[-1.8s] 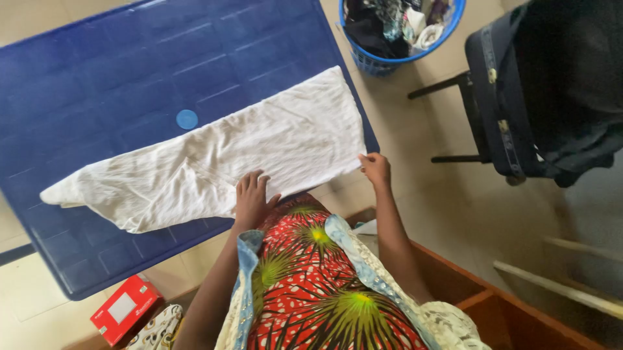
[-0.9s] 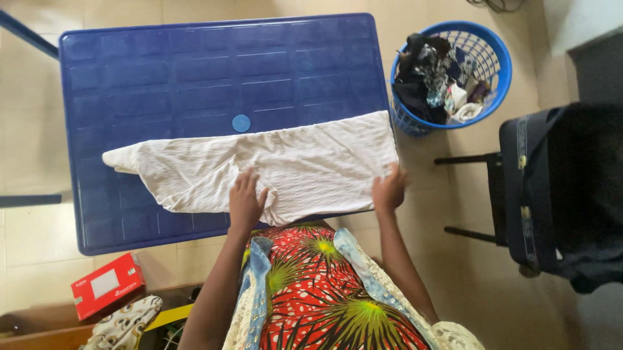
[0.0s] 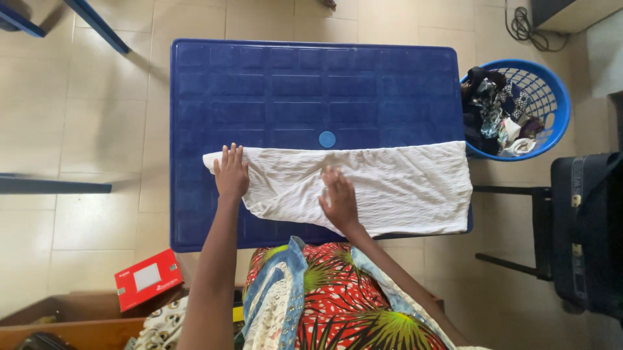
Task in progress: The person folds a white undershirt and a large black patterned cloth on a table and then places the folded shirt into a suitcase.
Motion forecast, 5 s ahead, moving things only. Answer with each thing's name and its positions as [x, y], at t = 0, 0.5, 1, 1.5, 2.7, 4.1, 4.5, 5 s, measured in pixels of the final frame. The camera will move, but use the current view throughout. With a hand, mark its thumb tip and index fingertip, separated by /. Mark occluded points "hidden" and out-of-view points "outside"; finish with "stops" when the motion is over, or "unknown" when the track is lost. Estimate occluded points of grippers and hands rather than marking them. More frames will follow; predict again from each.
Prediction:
white undershirt: [350, 189] [355, 184] [354, 182] [353, 181] [345, 181] [349, 186] [356, 181] [388, 191]
left hand: [247, 162]/[240, 146] [243, 162]/[231, 155] [230, 152]/[228, 153] [236, 161]/[242, 176] [224, 160]/[217, 160] [242, 174]/[233, 166] [267, 164]/[251, 155] [326, 184]/[325, 176]
right hand: [320, 198]/[327, 175] [302, 196]/[311, 173] [294, 190]/[305, 167] [255, 181]/[259, 163] [265, 178]/[274, 152] [271, 187]/[282, 163] [279, 184]/[287, 159] [336, 177]/[336, 171]

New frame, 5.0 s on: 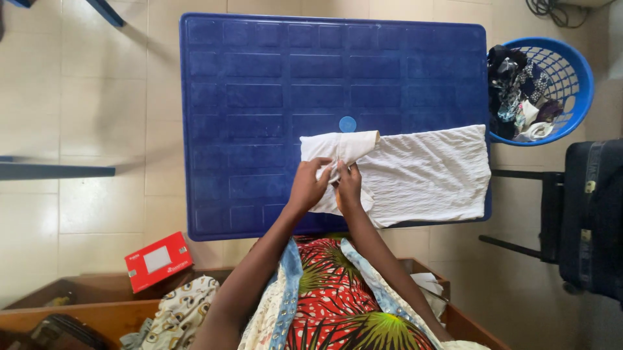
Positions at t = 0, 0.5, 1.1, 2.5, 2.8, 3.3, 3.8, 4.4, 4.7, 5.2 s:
white undershirt: [394, 176] [387, 174] [378, 182] [379, 168] [380, 153] [385, 157] [388, 157] [407, 169] stops
left hand: [331, 170]/[329, 161] [307, 207]/[303, 191] [298, 212]/[301, 207] [320, 168]/[306, 140] [319, 175]/[308, 148] [296, 181]/[282, 169] [314, 189]/[298, 184] [324, 173]/[316, 167] [319, 140]/[298, 135] [330, 127]/[330, 114]
right hand: [340, 162]/[339, 155] [341, 159]/[338, 154] [333, 154]/[338, 141] [326, 147]/[342, 126] [331, 131]/[347, 110] [339, 166]/[350, 151] [348, 188]/[356, 179] [336, 201]/[343, 174] [336, 201]/[343, 179] [341, 204]/[344, 183]

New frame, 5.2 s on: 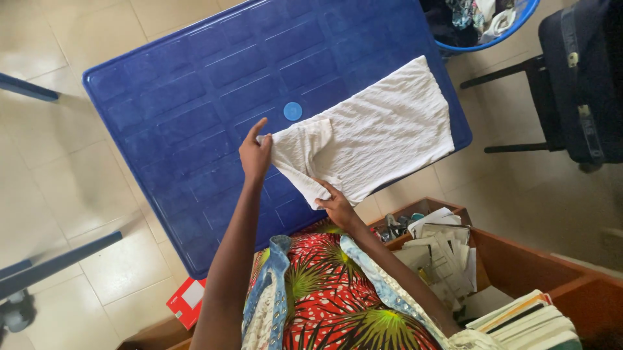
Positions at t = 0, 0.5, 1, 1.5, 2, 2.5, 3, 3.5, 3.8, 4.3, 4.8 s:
white undershirt: [363, 136] [364, 136] [376, 128] [378, 127] [368, 129] [360, 126] [359, 134] [357, 133] [353, 140] [326, 151] [301, 140]
left hand: [268, 136]/[263, 122] [270, 147]/[289, 119] [313, 124]/[307, 119] [318, 115]/[305, 118] [271, 131]/[277, 121] [271, 121]/[273, 122] [324, 154]/[325, 135] [324, 155]/[319, 128] [305, 165]/[277, 157] [264, 161]/[255, 165] [266, 192]/[242, 181]
right hand: [315, 202]/[310, 180] [330, 197]/[328, 174] [358, 179]/[349, 169] [349, 170]/[348, 167] [348, 177]/[351, 175] [330, 198]/[350, 186] [329, 172]/[350, 149] [320, 172]/[336, 148] [318, 173]/[334, 149] [315, 184]/[319, 157] [364, 170]/[370, 150]

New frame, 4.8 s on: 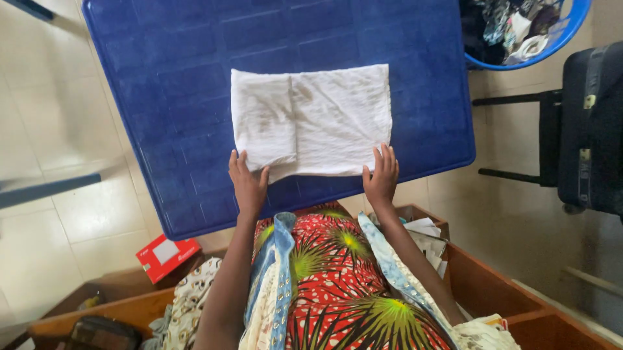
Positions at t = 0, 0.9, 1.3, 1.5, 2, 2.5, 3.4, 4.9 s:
white undershirt: [311, 122] [321, 122] [323, 122] [326, 124] [328, 122] stops
left hand: [266, 168]/[245, 151] [270, 167]/[271, 145] [270, 150]/[278, 136] [267, 152]/[272, 132] [266, 150]/[273, 129] [274, 154]/[276, 133] [267, 155]/[280, 138] [269, 160]/[285, 141]
right hand: [367, 166]/[377, 148] [283, 182]/[281, 173] [287, 181]/[286, 174] [275, 191]/[277, 175] [280, 172]/[282, 166] [281, 148]/[289, 142] [331, 168]/[334, 160] [304, 144]/[305, 142]

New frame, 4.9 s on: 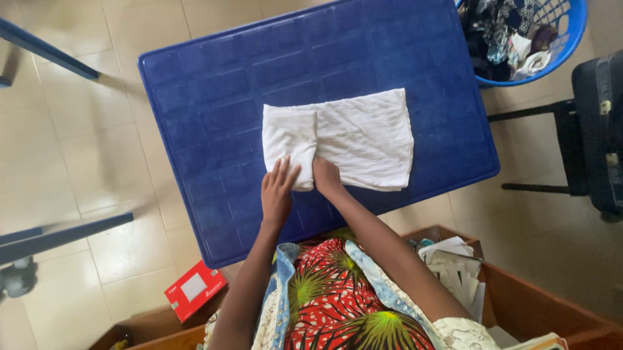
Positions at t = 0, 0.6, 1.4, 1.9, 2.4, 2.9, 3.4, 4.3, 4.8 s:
white undershirt: [338, 142] [330, 145] [323, 149] [314, 145] [313, 151] [318, 156] [314, 153] [319, 150] [320, 149]
left hand: [282, 185]/[295, 165] [287, 185]/[297, 167] [282, 188]/[281, 166] [305, 201]/[315, 184] [299, 188]/[304, 184] [315, 189]/[309, 184] [300, 188]/[304, 178] [276, 184]/[283, 170] [282, 183]/[289, 171]
right hand: [315, 166]/[315, 164] [335, 188]/[338, 180] [372, 181]/[372, 176] [373, 196]/[375, 189] [379, 194]/[372, 185] [383, 186]/[379, 179] [381, 181]/[393, 173] [297, 195]/[304, 185] [296, 179]/[304, 172]

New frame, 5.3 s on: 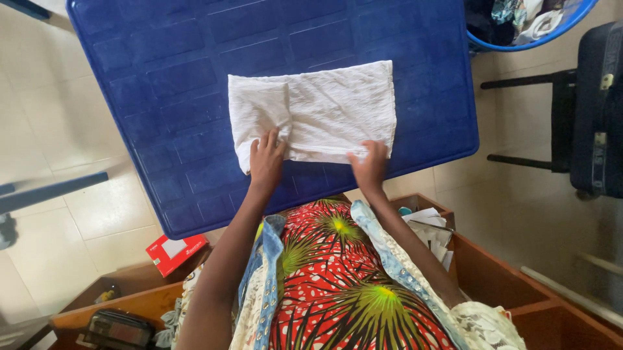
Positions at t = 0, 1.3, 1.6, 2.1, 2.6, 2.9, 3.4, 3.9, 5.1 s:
white undershirt: [312, 115] [313, 113] [311, 117] [322, 131] [311, 142] [308, 139] [316, 136] [318, 136] [320, 141]
left hand: [278, 154]/[282, 145] [279, 149]/[285, 136] [322, 155]/[320, 132] [319, 165]/[318, 140] [344, 181]/[345, 171] [342, 182]/[344, 171] [335, 174]/[332, 164] [333, 167]/[326, 162] [346, 175]/[344, 165]
right hand: [347, 155]/[363, 144] [385, 141]/[399, 133] [377, 140]/[392, 133] [387, 160]/[404, 151] [375, 105]/[384, 91] [383, 108]/[389, 99] [382, 180]/[385, 172] [374, 172]/[394, 170] [399, 128]/[405, 121]

